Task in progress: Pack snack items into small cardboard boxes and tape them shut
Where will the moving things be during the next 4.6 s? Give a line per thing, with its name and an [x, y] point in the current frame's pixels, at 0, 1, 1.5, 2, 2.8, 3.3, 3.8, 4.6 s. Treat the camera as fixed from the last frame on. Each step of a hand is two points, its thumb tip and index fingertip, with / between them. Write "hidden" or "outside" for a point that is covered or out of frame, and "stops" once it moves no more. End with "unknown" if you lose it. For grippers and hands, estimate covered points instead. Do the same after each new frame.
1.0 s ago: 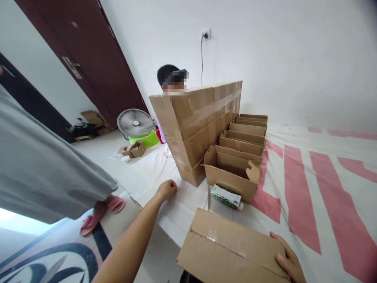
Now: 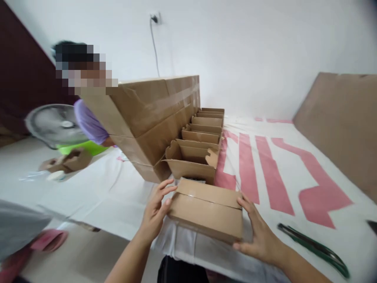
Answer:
small brown cardboard box: [206, 209] [219, 221] [218, 224] [219, 219] [222, 217] [222, 224] stops
green utility knife: [312, 248] [208, 197] [211, 202] [267, 214] [292, 235] stops
left hand: [170, 197]/[175, 190] [188, 205]/[187, 185] [189, 206]/[188, 185] [188, 206]/[188, 187] [190, 207]/[188, 195] [190, 208]/[189, 201] stops
right hand: [235, 245]/[239, 199] [221, 197]/[205, 194] [222, 207]/[211, 200] [281, 212]/[263, 206] [253, 204]/[247, 194] [207, 205]/[201, 210] [203, 204]/[203, 207] [204, 203]/[203, 211]

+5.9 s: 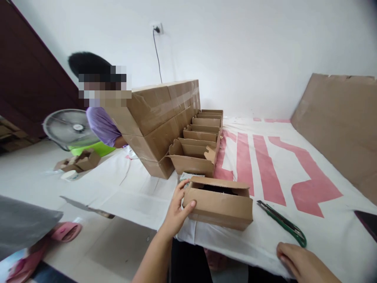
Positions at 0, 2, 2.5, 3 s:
small brown cardboard box: [219, 203] hidden [243, 232] [240, 226]

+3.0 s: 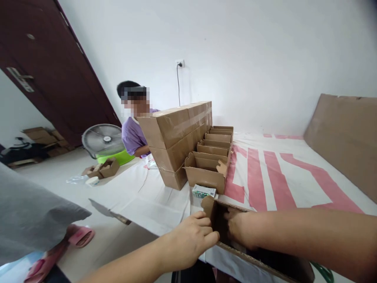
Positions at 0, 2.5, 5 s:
small brown cardboard box: [253, 244] [202, 201] [208, 174]
purple tissue pack: hidden [198, 241] [200, 197]
open cardboard box with torn flap: [206, 172] [206, 172] [215, 151]
left hand: [209, 241]/[211, 247] [185, 258]/[188, 226] [193, 196]/[194, 184]
right hand: [235, 249]/[234, 248] [233, 257]/[232, 238] [224, 168]/[231, 156]

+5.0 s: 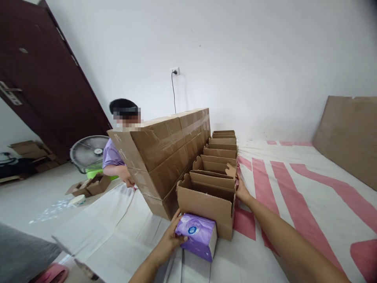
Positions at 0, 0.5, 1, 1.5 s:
purple tissue pack: [197, 235] [199, 231] [197, 229] [196, 223]
left hand: [187, 235]/[188, 214] [189, 235]/[189, 212] [188, 231]/[188, 211] [187, 225]/[185, 207]
right hand: [227, 188]/[234, 171] [235, 211]/[234, 198] [227, 229]/[231, 205] [225, 220]/[230, 203]

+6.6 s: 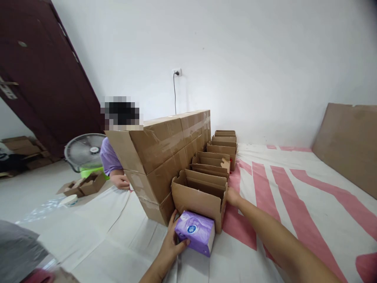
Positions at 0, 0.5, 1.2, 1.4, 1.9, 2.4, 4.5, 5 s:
small brown cardboard box: [199, 198] [199, 199] [200, 197] [200, 197] [202, 194] [202, 193] [204, 186] [204, 186]
purple tissue pack: [196, 232] [195, 232] [190, 225] [190, 226] [191, 222] [192, 223] [195, 213] [196, 213]
left hand: [189, 238]/[185, 215] [191, 243]/[182, 214] [188, 232]/[177, 212] [189, 236]/[178, 212] [188, 229]/[178, 213] [196, 239]/[203, 231] [205, 226]/[210, 212] [206, 225]/[210, 212]

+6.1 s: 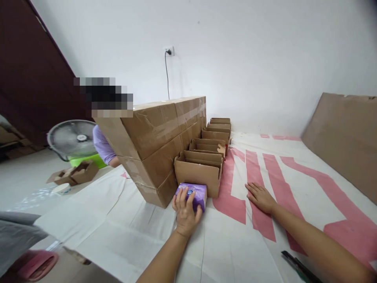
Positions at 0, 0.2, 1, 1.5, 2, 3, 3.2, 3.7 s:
purple tissue pack: [192, 196] [193, 197] [193, 192] [194, 191] [195, 192] [198, 193] stops
left hand: [197, 204]/[195, 193] [194, 203]/[191, 190] [192, 198]/[181, 188] [189, 197]/[179, 185] [191, 197]/[181, 187] [194, 200]/[186, 186] [195, 200]/[186, 186] [197, 202]/[186, 186]
right hand: [247, 195]/[246, 185] [247, 194]/[245, 185] [248, 193]/[246, 185] [248, 193]/[247, 185] [242, 182]/[243, 173] [211, 154]/[212, 146] unknown

